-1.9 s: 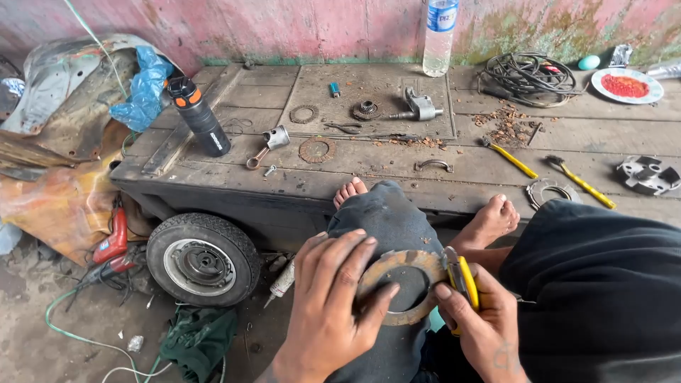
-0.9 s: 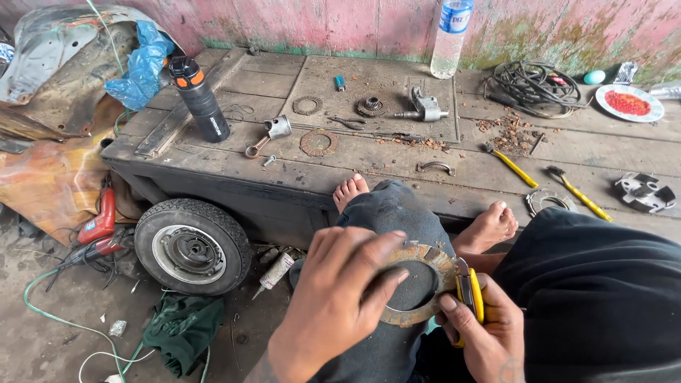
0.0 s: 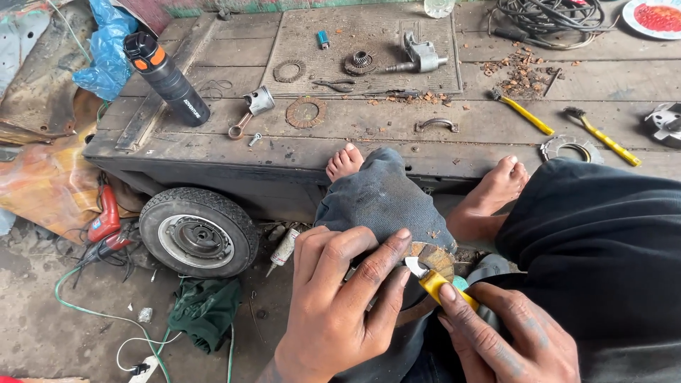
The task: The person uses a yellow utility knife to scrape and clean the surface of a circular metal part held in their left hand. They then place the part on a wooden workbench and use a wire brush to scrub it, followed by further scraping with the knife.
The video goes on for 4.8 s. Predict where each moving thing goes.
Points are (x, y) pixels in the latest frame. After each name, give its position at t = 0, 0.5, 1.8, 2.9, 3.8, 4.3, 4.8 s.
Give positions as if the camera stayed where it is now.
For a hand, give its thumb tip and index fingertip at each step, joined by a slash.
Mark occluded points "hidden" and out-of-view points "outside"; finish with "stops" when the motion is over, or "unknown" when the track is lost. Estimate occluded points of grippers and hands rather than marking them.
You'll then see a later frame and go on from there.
yellow utility knife: (447, 294) (443, 291) (436, 293) (438, 292) (433, 290) stops
right hand: (443, 308)/(445, 287) (440, 308)/(441, 285) (435, 312)/(432, 286) (439, 308)/(438, 287) (442, 305)/(430, 286) stops

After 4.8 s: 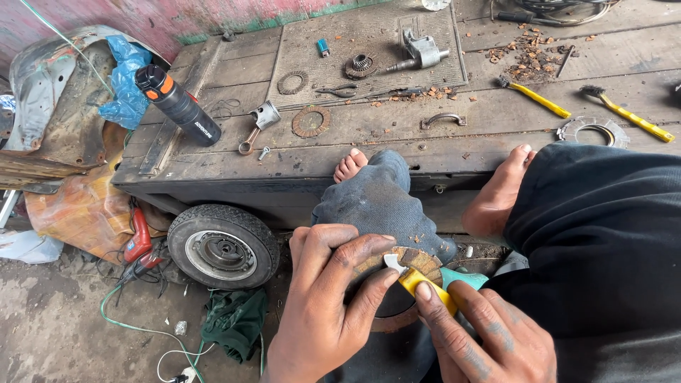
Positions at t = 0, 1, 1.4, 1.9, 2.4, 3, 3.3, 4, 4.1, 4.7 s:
ring-shaped metal clutch plate with worn lining: (396, 287) (395, 288) (394, 288) (394, 288) (394, 292) (366, 297) (368, 292) (370, 290) (372, 288) (376, 285)
yellow utility knife: (428, 290) (436, 288) (437, 286) (436, 289) (513, 299) (554, 244) (448, 293) (428, 294) stops
left hand: (393, 270)/(388, 243) (402, 267)/(395, 239) (404, 264)/(393, 242) (404, 267)/(389, 246) (402, 266)/(390, 245) (355, 271)/(349, 248) (347, 269)/(341, 236) (362, 284)/(350, 246) (368, 283)/(353, 246) (379, 277)/(354, 259)
right hand: (439, 308)/(423, 287) (436, 301)/(430, 279) (439, 303)/(430, 278) (441, 302)/(433, 279) (534, 297)/(505, 273) (572, 241)/(556, 218) (454, 313)/(453, 278) (439, 304)/(433, 287) stops

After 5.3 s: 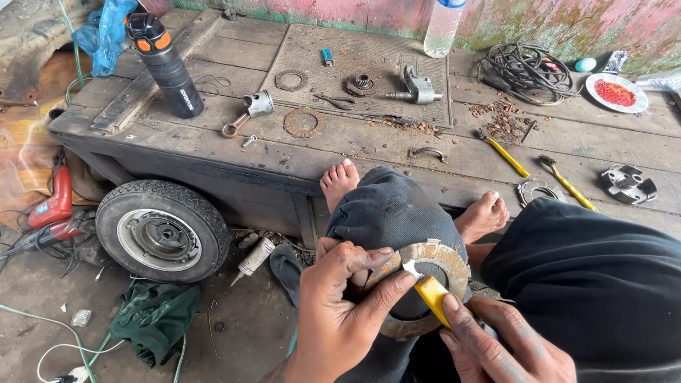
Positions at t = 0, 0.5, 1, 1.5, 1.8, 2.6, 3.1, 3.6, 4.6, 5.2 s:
ring-shaped metal clutch plate with worn lining: (417, 289) (416, 286) (423, 286) (430, 288) (432, 288) (431, 283) (433, 281) (429, 283) (420, 288) (414, 282)
yellow utility knife: (438, 301) (434, 290) (450, 292) (443, 301) (440, 298) (434, 290) (431, 288) (458, 284) (454, 306) (451, 296)
left hand: (409, 277)/(388, 265) (403, 264)/(380, 260) (408, 269)/(394, 259) (416, 275)/(399, 259) (416, 272)/(395, 258) (409, 264)/(390, 258) (406, 259)/(381, 270) (417, 282)/(398, 256) (447, 338)/(446, 292) (437, 327)/(440, 278)
right hand: (443, 321)/(447, 297) (441, 308)/(442, 283) (458, 309)/(459, 282) (451, 309)/(453, 292) (456, 306)/(453, 286) (443, 304)/(445, 283) (439, 302)/(445, 281) (460, 303)/(469, 272) (474, 328)/(459, 309) (461, 305)/(465, 278)

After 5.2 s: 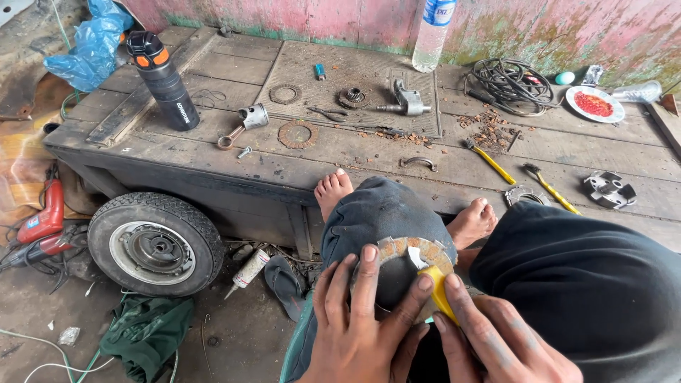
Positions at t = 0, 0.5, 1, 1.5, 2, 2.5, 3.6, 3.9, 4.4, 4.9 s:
yellow utility knife: (441, 293) (432, 293) (455, 305) (441, 303) (436, 289) (432, 287) (439, 290) (440, 280) (461, 295) (454, 287)
left hand: (428, 323)/(429, 275) (419, 321)/(416, 266) (419, 330)/(427, 281) (421, 325)/(428, 286) (424, 324)/(422, 269) (417, 320)/(418, 267) (429, 318)/(419, 258) (436, 316)/(417, 247) (436, 326)/(410, 265) (428, 321)/(430, 272)
right hand: (450, 301)/(453, 275) (435, 300)/(437, 266) (460, 311)/(465, 278) (446, 312)/(444, 280) (435, 299)/(438, 265) (432, 297)/(438, 264) (452, 297)/(452, 271) (450, 285)/(453, 252) (463, 299)/(473, 271) (465, 295)/(465, 268)

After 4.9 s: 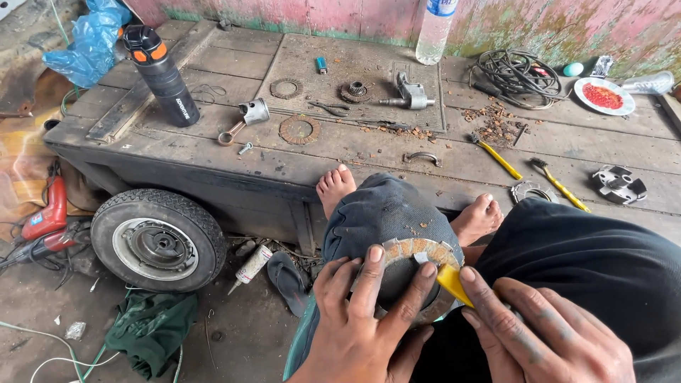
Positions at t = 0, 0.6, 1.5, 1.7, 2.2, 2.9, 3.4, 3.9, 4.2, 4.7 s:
ring-shaped metal clutch plate with worn lining: (412, 282) (407, 277) (331, 237) (339, 237) (366, 224) (348, 122) (378, 150) (381, 181) stops
yellow utility knife: (458, 287) (446, 271) (576, 269) (572, 273) (615, 290) (501, 203) (470, 154) stops
left hand: (430, 321)/(432, 272) (429, 321)/(426, 259) (297, 260)/(318, 260) (314, 273)/(334, 244) (337, 214)/(337, 214) (328, 104)/(325, 117) (371, 155)/(367, 158) (382, 205)/(376, 184) (386, 201)/(381, 183) (389, 200)/(381, 181)
right hand: (469, 295)/(468, 267) (465, 293)/(461, 260) (594, 292)/(599, 252) (590, 298)/(597, 257) (639, 320)/(645, 278) (513, 196)/(511, 189) (519, 155)/(526, 148) (549, 174)/(561, 169) (538, 173)/(544, 171) (534, 169)/(543, 171)

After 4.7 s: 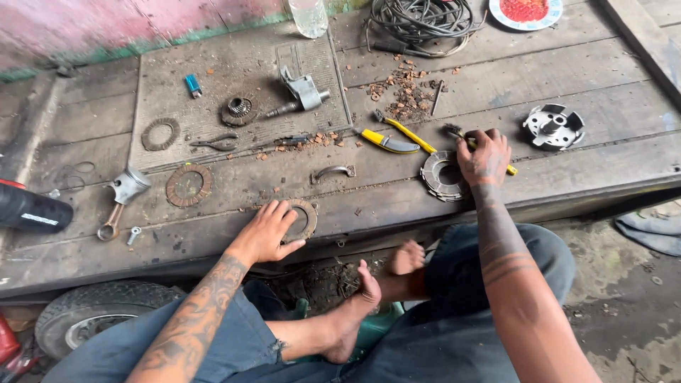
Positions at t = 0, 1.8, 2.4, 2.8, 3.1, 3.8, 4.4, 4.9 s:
ring-shaped metal clutch plate with worn lining: (293, 221) (292, 215) (294, 212) (294, 206) (298, 176) (295, 169) (302, 156) (291, 146)
wire brush with yellow handle: (480, 149) (480, 149) (483, 136) stops
left hand: (303, 240)/(290, 218) (271, 216)/(278, 213) (286, 241)/(288, 195) (281, 230)/(294, 190) (286, 196)/(307, 156) (286, 190)/(299, 154) (290, 178)/(299, 145) (287, 167)/(286, 152)
right hand: (458, 137)/(469, 134) (463, 128)/(467, 120) (482, 123)/(487, 122) (472, 120)/(483, 117) (478, 128)/(485, 123) (473, 129)/(480, 124) (473, 130)/(482, 126) (472, 131)/(475, 126)

